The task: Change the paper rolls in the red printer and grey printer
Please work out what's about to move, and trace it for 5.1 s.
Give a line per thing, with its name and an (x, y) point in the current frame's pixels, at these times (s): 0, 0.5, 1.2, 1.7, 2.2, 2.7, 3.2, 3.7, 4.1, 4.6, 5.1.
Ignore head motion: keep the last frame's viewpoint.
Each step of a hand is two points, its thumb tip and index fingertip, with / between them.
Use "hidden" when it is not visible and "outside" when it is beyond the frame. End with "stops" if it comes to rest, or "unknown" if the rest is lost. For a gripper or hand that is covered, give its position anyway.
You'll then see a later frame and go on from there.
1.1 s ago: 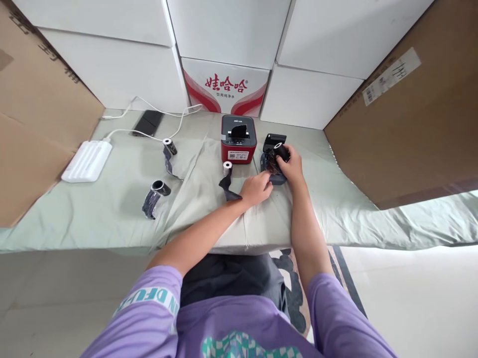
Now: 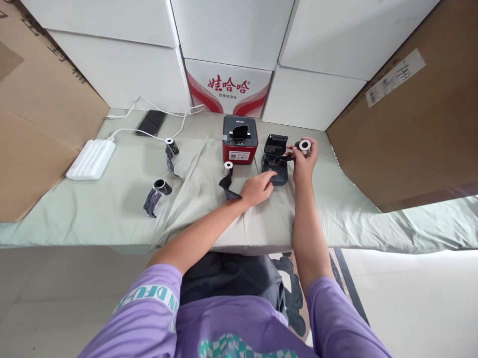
black paper roll with white end: (303, 147) (285, 152) (273, 153) (287, 152) (276, 156) (275, 157) (272, 161) (274, 161) (274, 161) hidden hidden
left hand: (269, 183)/(276, 174) (269, 183)/(277, 175) (269, 184)/(273, 184) (268, 184)/(272, 185) (268, 183)/(272, 184) (268, 184)/(272, 184) (268, 184)/(272, 184) (273, 185)/(280, 174) (272, 184)/(280, 181) (270, 182)/(278, 167) (270, 180)/(275, 163)
right hand: (294, 146)/(301, 139) (279, 154)/(281, 144) (271, 160)/(271, 153) (281, 153)/(280, 147) (271, 159)/(276, 146) (277, 157)/(277, 152) (277, 150)/(277, 154) (292, 143)/(289, 145) (295, 143)/(287, 139) (283, 162)/(278, 153) (281, 163)/(277, 152)

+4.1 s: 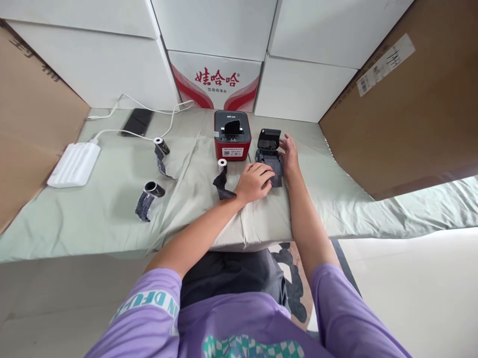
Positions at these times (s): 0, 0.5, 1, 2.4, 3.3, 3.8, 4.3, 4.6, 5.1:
white paper roll with streaked dark tail: hidden hidden hidden hidden (232, 125) (227, 115) (187, 161) (189, 161) (193, 161)
left hand: (268, 180)/(275, 176) (266, 177)/(273, 162) (265, 176)/(270, 158) (221, 125)/(221, 119) (226, 127)/(232, 126) (220, 124)/(222, 116) (187, 166)/(188, 160) (212, 167)/(215, 158) (222, 170)/(229, 162)
right hand: (289, 136)/(281, 133) (278, 156)/(272, 148) (275, 158)/(271, 146) (280, 145)/(278, 146) stops

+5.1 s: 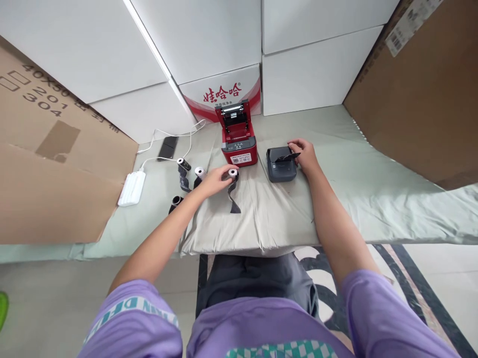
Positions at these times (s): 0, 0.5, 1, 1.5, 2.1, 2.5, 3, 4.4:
small white paper roll with black tail: (233, 174) (238, 137) (238, 139) hidden hidden hidden hidden hidden
left hand: (233, 178)/(239, 170) (238, 139)/(241, 133) (239, 106)/(240, 108) (239, 124)/(236, 140) (258, 161)/(256, 143) (268, 181)/(269, 161) (262, 177)/(268, 160) (261, 172)/(267, 159)

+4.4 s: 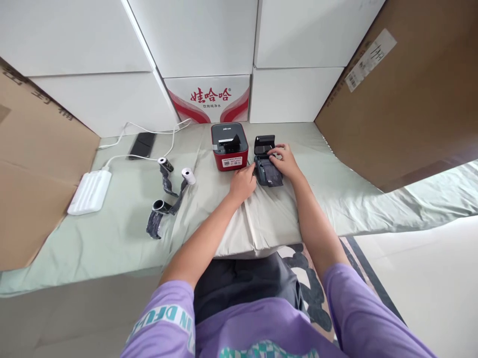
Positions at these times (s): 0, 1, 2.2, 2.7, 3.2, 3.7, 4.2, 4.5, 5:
black paper roll with white end: (265, 158) (216, 166) (209, 180) stops
dark paper roll with wide core: (161, 207) (161, 207) (156, 207) (147, 198) (136, 191) (111, 162) (146, 145) (163, 151) (175, 149)
black roll core tube: hidden hidden hidden (162, 204) (162, 204) (162, 204) (148, 215) (176, 165) (179, 170)
right hand: (271, 158)/(267, 154) (222, 164)/(215, 158) (162, 209)/(159, 210) (155, 188)/(151, 193) (146, 182)/(144, 182) (132, 158)/(132, 157) (159, 141)/(160, 142) (172, 143)/(170, 146) (179, 144)/(183, 151)

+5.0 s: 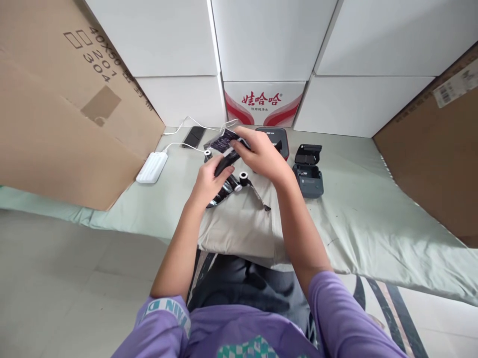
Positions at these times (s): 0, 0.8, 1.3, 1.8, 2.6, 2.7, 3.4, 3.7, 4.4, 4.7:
dark paper roll with wide core: (226, 145) (250, 139) (315, 167) (307, 172) hidden hidden hidden hidden hidden hidden
left hand: (232, 166)/(226, 169) (249, 158)/(238, 141) (266, 178)/(268, 171) (262, 176)/(267, 173) (262, 176)/(268, 176) (259, 175)/(265, 174) (229, 178)/(227, 172) (221, 193)/(221, 186) (230, 189)/(232, 182) (230, 187)/(232, 177)
right hand: (232, 142)/(233, 148) (250, 131)/(256, 123) (314, 166)/(317, 151) (308, 173)/(301, 166) (316, 172)/(313, 164) (316, 175)/(312, 164) (314, 173)/(312, 162) (316, 167)/(314, 162) stops

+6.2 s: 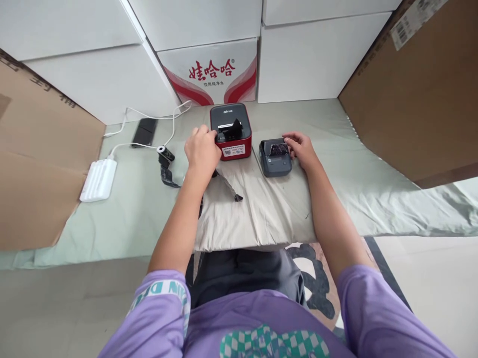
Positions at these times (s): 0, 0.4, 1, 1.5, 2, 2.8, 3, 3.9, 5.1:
small white paper roll with black tail: hidden hidden (228, 129) (230, 125) (187, 113) (138, 184) stops
slim dark paper roll: (166, 153) (166, 153) (166, 153) (166, 153) (166, 153) (166, 153) (165, 153) (225, 126) hidden
left hand: (214, 143)/(219, 135) (210, 145)/(216, 138) (206, 133)/(213, 131) (219, 131)/(229, 127) (193, 124)/(190, 109) (157, 161)/(150, 153) (170, 157)/(167, 146) (222, 130)/(226, 128) (228, 120)/(230, 122)

